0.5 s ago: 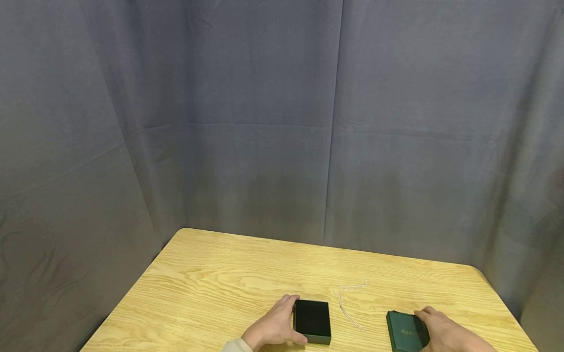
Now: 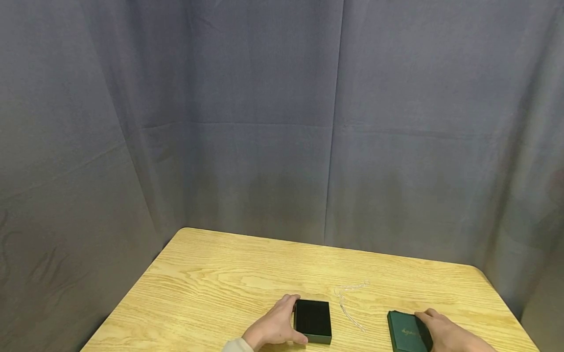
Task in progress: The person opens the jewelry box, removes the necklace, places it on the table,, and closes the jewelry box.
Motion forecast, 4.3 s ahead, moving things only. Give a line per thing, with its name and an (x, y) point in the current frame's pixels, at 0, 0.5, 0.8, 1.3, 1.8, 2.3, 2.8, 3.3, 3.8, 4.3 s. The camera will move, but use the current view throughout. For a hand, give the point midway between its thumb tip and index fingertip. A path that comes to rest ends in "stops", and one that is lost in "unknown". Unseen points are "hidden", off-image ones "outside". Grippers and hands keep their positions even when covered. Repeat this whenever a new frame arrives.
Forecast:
dark green jewelry box lid with gold lettering: (410, 331) (410, 332) (408, 331) (399, 326) (389, 322) (380, 318) (364, 312) (352, 312) (346, 311) (335, 309)
right hand: (409, 326) (407, 328) (405, 327) (396, 321) (389, 317) (380, 313) (366, 306) (355, 305) (348, 305) (339, 302)

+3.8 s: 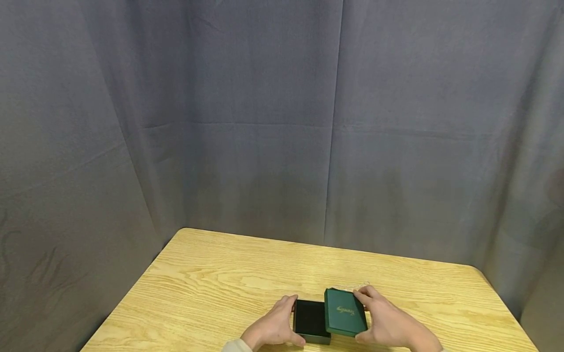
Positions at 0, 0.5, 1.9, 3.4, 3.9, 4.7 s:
dark green jewelry box lid with gold lettering: (345, 311) (335, 309) (313, 315) stops
right hand: (347, 305) (339, 302) (318, 308) stops

